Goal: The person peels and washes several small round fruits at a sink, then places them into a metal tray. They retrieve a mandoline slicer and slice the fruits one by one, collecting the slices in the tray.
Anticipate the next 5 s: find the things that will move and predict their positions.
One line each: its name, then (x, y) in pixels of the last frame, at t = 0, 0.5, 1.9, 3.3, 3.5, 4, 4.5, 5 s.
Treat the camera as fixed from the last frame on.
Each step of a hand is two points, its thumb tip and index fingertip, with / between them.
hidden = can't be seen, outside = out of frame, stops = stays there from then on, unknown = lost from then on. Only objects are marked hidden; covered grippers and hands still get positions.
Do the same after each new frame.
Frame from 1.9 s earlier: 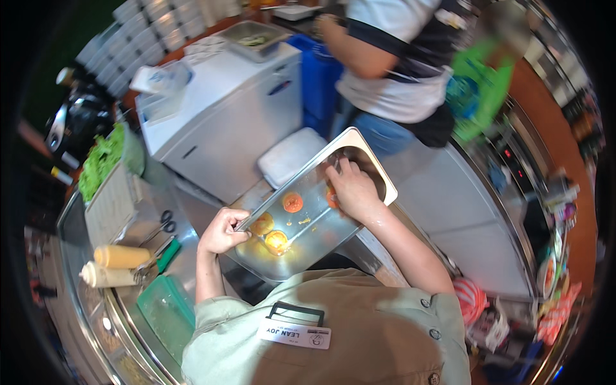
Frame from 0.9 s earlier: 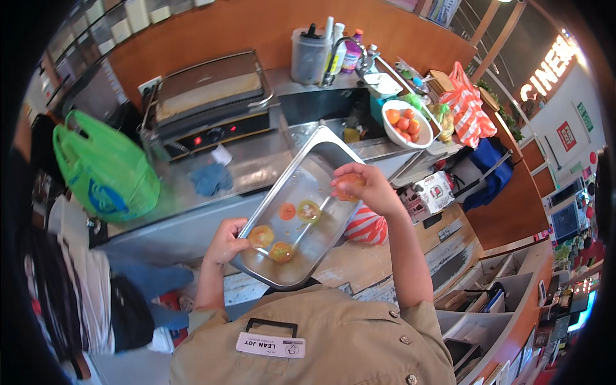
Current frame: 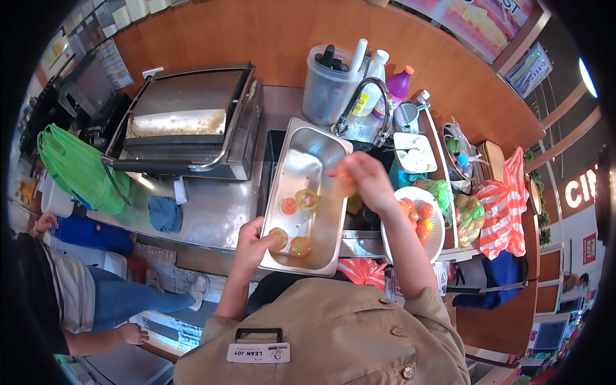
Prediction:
stainless steel tray: (306, 197) (314, 199) (332, 181) (313, 193) (309, 192) (303, 194) (302, 196) (303, 188)
red tomato slice: (344, 178) (326, 229) hidden hidden hidden hidden hidden hidden
bunch of tomato slices: (294, 223) (315, 226) (326, 208) (311, 221) (310, 220) (304, 224) (301, 231) (290, 229)
left hand: (276, 239)/(279, 228) (289, 237)/(290, 224) (306, 207)/(309, 198) (291, 233)/(293, 220) (290, 234)/(292, 220) (283, 238)/(286, 223) (282, 240)/(285, 223) (282, 234)/(283, 225)
right hand: (349, 159)/(344, 166) (365, 149)/(365, 143) (329, 184)/(317, 184) (311, 201)/(291, 182) (313, 205)/(298, 192) (287, 190)/(281, 174) (320, 237)/(305, 222) (294, 234)/(281, 219)

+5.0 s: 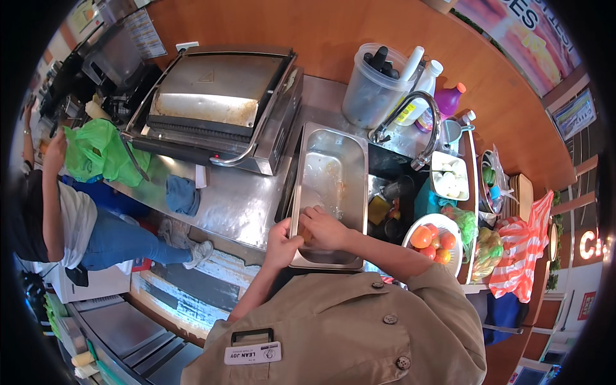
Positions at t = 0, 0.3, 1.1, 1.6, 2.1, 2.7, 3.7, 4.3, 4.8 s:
stainless steel tray: (330, 195) (329, 172) (349, 133) (356, 136) (349, 158) (323, 177) stops
bunch of tomato slices: (308, 233) (315, 203) (360, 189) (369, 195) (370, 200) (300, 213) (301, 210) hidden hidden
left hand: (299, 239)/(302, 231) (295, 221)/(290, 221) (287, 194)/(284, 204) (286, 195)/(283, 207) (287, 210)/(284, 215) (267, 200)/(271, 180) (280, 190)/(269, 186) (234, 329)/(232, 330) (214, 350)/(215, 351)
right hand: (311, 238)/(301, 221) (312, 211)/(314, 194) (348, 195)/(356, 181) (364, 201)/(365, 186) (359, 210)/(363, 192) (321, 187)/(326, 182) (339, 315)/(341, 311) (310, 286)/(306, 270) (240, 308)/(234, 301)

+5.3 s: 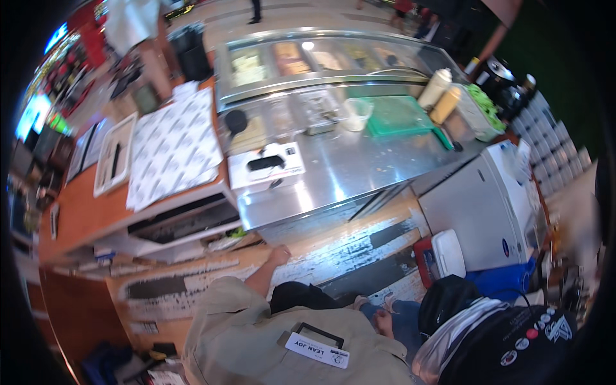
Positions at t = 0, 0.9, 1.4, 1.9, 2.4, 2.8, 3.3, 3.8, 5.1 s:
left hand: (290, 256)/(290, 255) (242, 346)/(240, 348) (192, 282)/(192, 285) (223, 288)/(222, 288) (242, 319)/(242, 317) (230, 318)/(232, 316) (190, 296)/(194, 295) (143, 290)/(148, 291) (151, 223)/(159, 220)
right hand: (372, 315)/(373, 311) (337, 367)/(340, 365) (255, 330)/(259, 329) (274, 365)/(276, 364) (235, 371)/(236, 370) (225, 376)/(227, 375) (175, 350)/(179, 350) (146, 344)/(150, 343) (129, 327)/(134, 330)

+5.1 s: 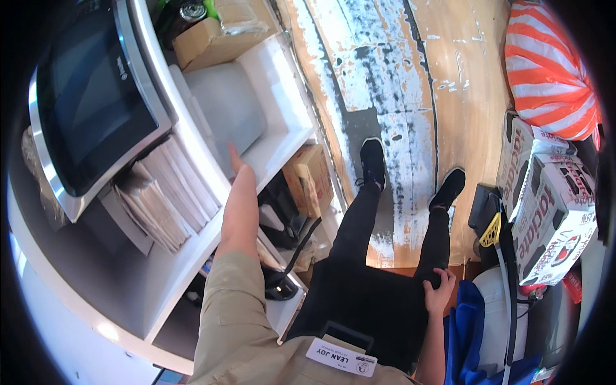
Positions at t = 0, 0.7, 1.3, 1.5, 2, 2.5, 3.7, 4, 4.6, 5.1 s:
translucent plastic storage box: (219, 114) (240, 107) (276, 91) (260, 85) (260, 85) (260, 85) (260, 85) (260, 85) hidden hidden
white plastic box lid: (193, 116) (204, 110) (224, 84) (203, 93) hidden hidden hidden hidden hidden hidden
mandoline slicer: hidden hidden hidden (262, 134) (262, 134) (257, 132) outside hidden hidden hidden
left hand: (235, 172)/(236, 157) (256, 165)/(251, 161) (284, 174)/(287, 151) (267, 185)/(260, 176) (237, 174)/(227, 172) (243, 131)/(237, 113) (200, 331)/(190, 297) (128, 376)/(68, 307) unknown
right hand: (427, 284)/(437, 272) (437, 267)/(441, 261) (428, 268)/(433, 262) (428, 266)/(433, 260) (421, 239)/(425, 232) (421, 244)/(422, 240) outside unknown

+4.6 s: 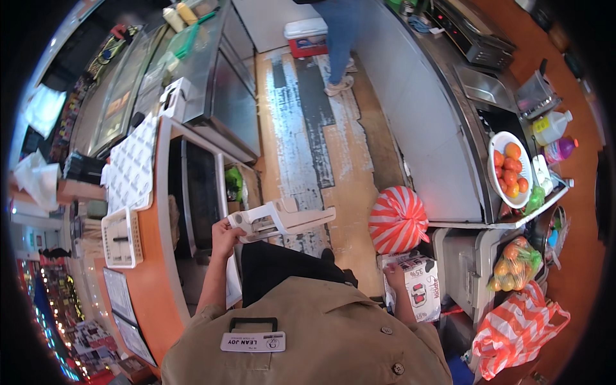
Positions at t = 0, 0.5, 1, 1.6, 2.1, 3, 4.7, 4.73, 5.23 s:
mandoline slicer: (281, 220) (333, 167) (417, 97) (478, 82) (484, 88) (498, 80) (488, 83) stops
whole orange-red tomato: (512, 151) (512, 151) (512, 151) (512, 151) (512, 151) (512, 151) (512, 151) (512, 151) (515, 168)
left hand: (243, 233)/(244, 217) (270, 193)/(279, 187) (347, 103)/(363, 96) (456, 71)/(454, 80) (459, 79)/(456, 89) (453, 71)/(450, 75) (461, 68)/(467, 64) (461, 69)/(467, 64) (468, 81)/(468, 75)
right hand: (382, 268)/(388, 263) (357, 199)/(347, 193) (424, 123)/(423, 127) (492, 95)/(487, 104) (496, 106)/(493, 118) (475, 94)/(483, 99) (485, 103)/(489, 111) (490, 111)/(499, 117) (510, 172)/(524, 169)

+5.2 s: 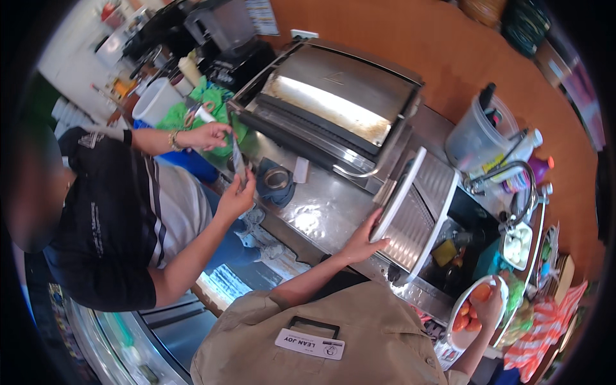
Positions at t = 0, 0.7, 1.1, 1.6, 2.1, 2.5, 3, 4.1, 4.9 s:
whole orange-red tomato: (482, 292) (431, 220) (433, 211) (433, 203) (429, 220) (422, 217) (421, 224) (429, 198) (426, 190)
right hand: (478, 300)/(494, 278) (428, 233)/(434, 203) (432, 224)/(434, 199) (431, 216)/(436, 194) (428, 231)/(433, 210) (424, 223)/(427, 205) (420, 230)/(426, 212) (424, 208)/(432, 190) (428, 200)/(430, 185)

